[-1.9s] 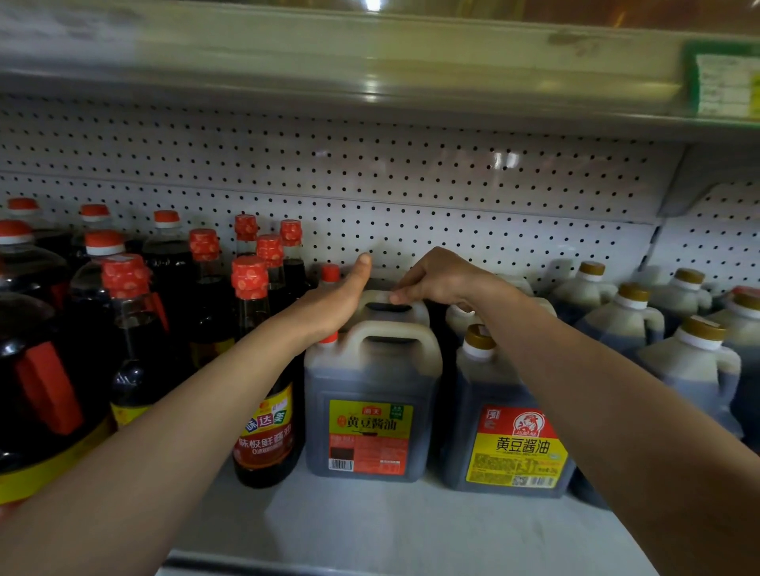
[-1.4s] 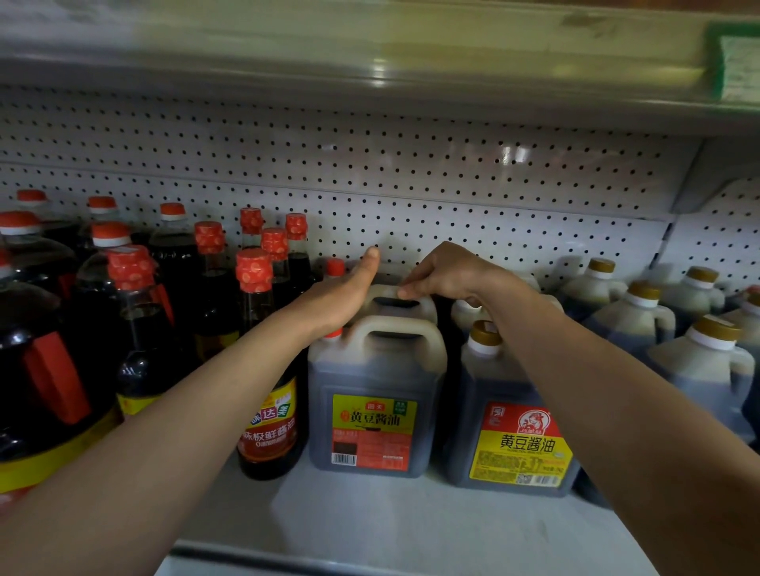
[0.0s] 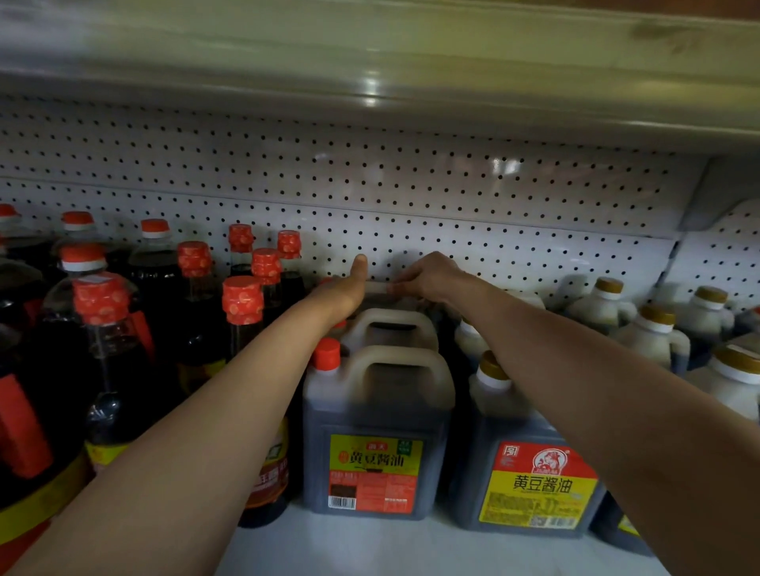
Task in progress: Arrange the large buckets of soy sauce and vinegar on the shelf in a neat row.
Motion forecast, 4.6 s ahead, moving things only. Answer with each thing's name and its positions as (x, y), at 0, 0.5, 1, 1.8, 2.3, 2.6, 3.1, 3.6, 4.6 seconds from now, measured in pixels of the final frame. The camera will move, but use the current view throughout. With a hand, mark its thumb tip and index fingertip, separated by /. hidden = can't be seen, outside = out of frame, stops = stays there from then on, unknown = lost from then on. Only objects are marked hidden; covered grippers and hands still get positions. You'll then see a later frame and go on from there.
left hand: (366, 253)/(352, 283) (361, 246)/(347, 282) (369, 243)/(346, 276) (366, 247)/(354, 283) (364, 244)/(349, 281) (362, 242)/(350, 280) (366, 246)/(353, 281) (366, 243)/(355, 276) (355, 278)/(352, 306)
right hand: (384, 288)/(396, 283) (386, 290)/(398, 285) (395, 289)/(408, 293) (397, 293)/(400, 286) (400, 294)/(404, 287) (404, 294)/(408, 285) (404, 294)/(410, 287) (406, 279)/(409, 271) (402, 321)/(400, 309)

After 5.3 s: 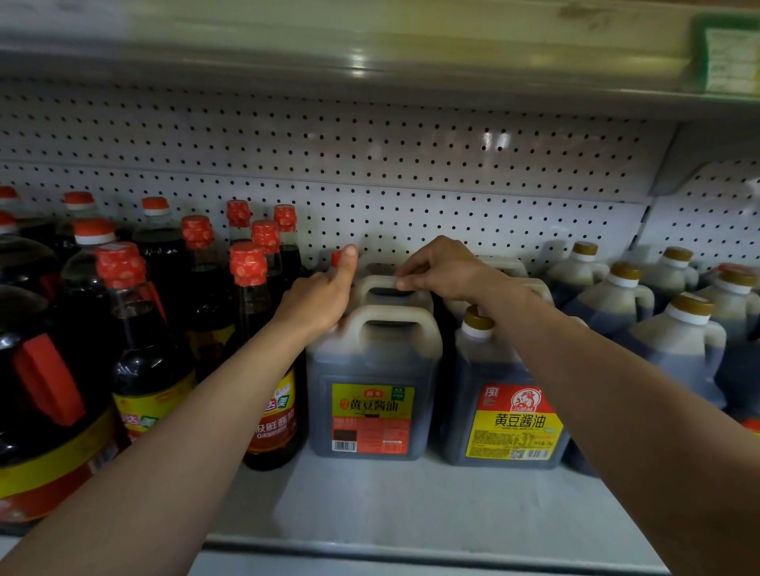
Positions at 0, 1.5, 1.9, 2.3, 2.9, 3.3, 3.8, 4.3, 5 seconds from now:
square soy sauce jug with red cap: (380, 299) (306, 298) stops
slim soy sauce bottle with red cap: (266, 378) (266, 378) (266, 378) (266, 378) (254, 366) (260, 364) stops
slim soy sauce bottle with red cap: (274, 280) (274, 280) (274, 280) (274, 280) (274, 280) (274, 280) (259, 287) (258, 294) (194, 286)
left hand: (352, 246)/(349, 277) (340, 282)/(349, 299) (301, 325)/(306, 307) (230, 382)/(217, 346) (239, 367)/(233, 328) (213, 330)/(220, 302) (217, 283)/(263, 291) (223, 279)/(276, 297) (205, 268)/(265, 280)
right hand: (398, 286)/(395, 278) (408, 320)/(406, 311) (402, 287)/(404, 280) (312, 280)/(316, 265) (249, 282)/(256, 269) (265, 226)/(280, 227) (258, 241)/(282, 226) (277, 240)/(295, 229) (283, 206)/(293, 216)

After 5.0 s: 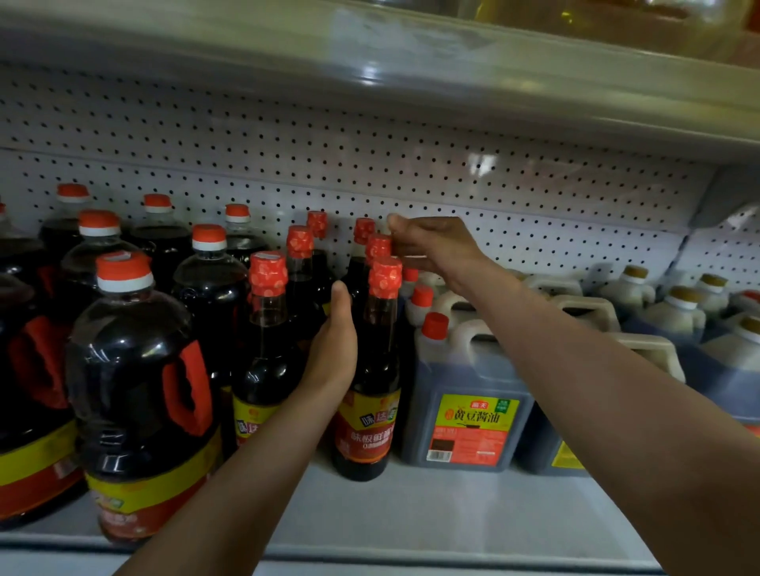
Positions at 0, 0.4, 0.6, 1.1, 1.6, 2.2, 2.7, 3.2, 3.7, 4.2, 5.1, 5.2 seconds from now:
left hand: (343, 280)/(359, 292) (352, 266)/(372, 282) (350, 265)/(370, 281) (349, 264)/(369, 285) (354, 254)/(359, 252) (305, 151)/(284, 173) (292, 165)/(280, 242) (297, 172)/(297, 252) (302, 173)/(298, 239) (298, 169)/(291, 228) (218, 229)/(267, 264) (230, 246)/(283, 280)
right hand: (391, 222)/(392, 231) (361, 224)/(364, 221) (362, 226)/(365, 223) (365, 227)/(370, 224) (372, 208)/(381, 211) (345, 185)/(353, 187) (300, 228)/(310, 221) (303, 237)/(312, 226) (303, 235)/(326, 230) (303, 212)/(318, 217) (251, 278)/(256, 254) (252, 278)/(260, 253)

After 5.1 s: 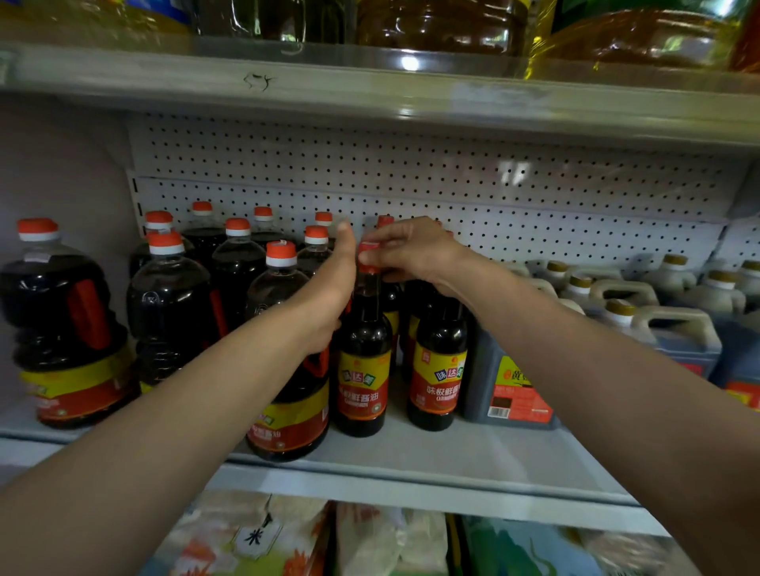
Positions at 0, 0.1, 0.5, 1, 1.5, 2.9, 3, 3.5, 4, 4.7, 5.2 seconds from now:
slim soy sauce bottle with red cap: (365, 342) (365, 342) (380, 337) (380, 334) (378, 335) (384, 324) stops
left hand: (347, 222)/(366, 252) (351, 235)/(376, 264) (355, 247)/(385, 274) (391, 357)/(357, 327) (390, 398)/(356, 363) (397, 386)/(360, 353) (397, 385)/(360, 353) (396, 398)/(386, 385) (421, 392)/(414, 367) (420, 391)/(410, 369) (379, 411)/(367, 392)
right hand: (360, 260)/(362, 243) (359, 260)/(362, 243) (374, 258)/(383, 242) (459, 296)/(469, 282) (427, 407)/(456, 385) (423, 393)/(457, 381) (422, 392)/(456, 380) (470, 389)/(462, 382) (470, 391)/(455, 377) (461, 392)/(455, 381) (442, 372)/(437, 367)

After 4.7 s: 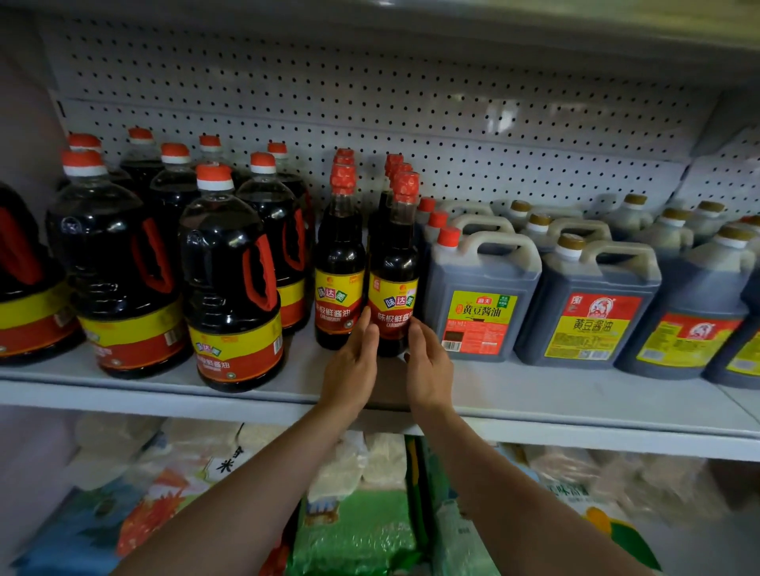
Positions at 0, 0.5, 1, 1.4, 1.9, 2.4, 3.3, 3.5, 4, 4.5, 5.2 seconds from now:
large round soy sauce bottle with red handle: (229, 283) (229, 283) (229, 283) (236, 284) (239, 284) (252, 285) (264, 274) (263, 275) (254, 276) stops
left hand: (371, 325)/(365, 305) (324, 339)/(317, 325) (215, 322)/(194, 313) (213, 313)/(188, 281) (219, 316)/(196, 289) (230, 319)/(217, 290) (241, 305)/(232, 287) (239, 302)/(231, 286) (214, 197)/(207, 191) (214, 112)/(239, 138) (243, 133)/(281, 173)
right hand: (413, 326)/(409, 317) (393, 304)/(389, 301) (313, 286)/(312, 289) (248, 314)/(274, 299) (243, 344)/(258, 312) (271, 346)/(287, 321) (251, 332)/(291, 312) (256, 333)/(288, 310) (282, 220)/(313, 216) (258, 118)/(289, 126) (259, 141)/(302, 149)

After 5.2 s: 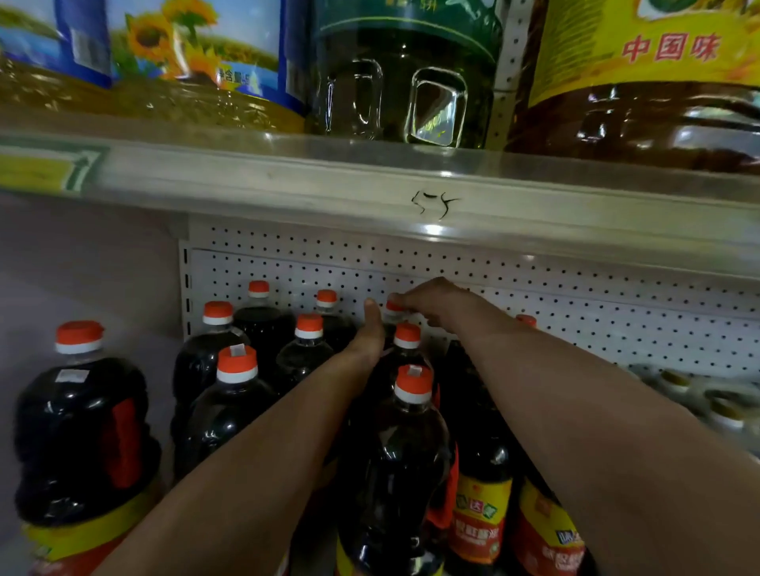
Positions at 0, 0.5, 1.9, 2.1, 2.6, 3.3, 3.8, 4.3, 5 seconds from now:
large round soy sauce bottle with red handle: (232, 451) (232, 451) (232, 451) (232, 451) (232, 451) (232, 451) (248, 468) (263, 485) (289, 470)
left hand: (372, 297)/(399, 331) (375, 304)/(401, 332) (376, 277)/(396, 321) (357, 279)/(370, 316) (305, 345)/(345, 376) (128, 477)/(143, 484) (180, 521)/(190, 475) (187, 557)/(204, 494) (241, 541)/(246, 475)
right hand: (380, 299)/(414, 299) (382, 306)/(418, 306) (422, 273)/(439, 267) (471, 293)/(486, 289) (519, 384)/(534, 379) outside/(309, 548) outside/(277, 523) outside/(267, 543) (262, 564)/(300, 557)

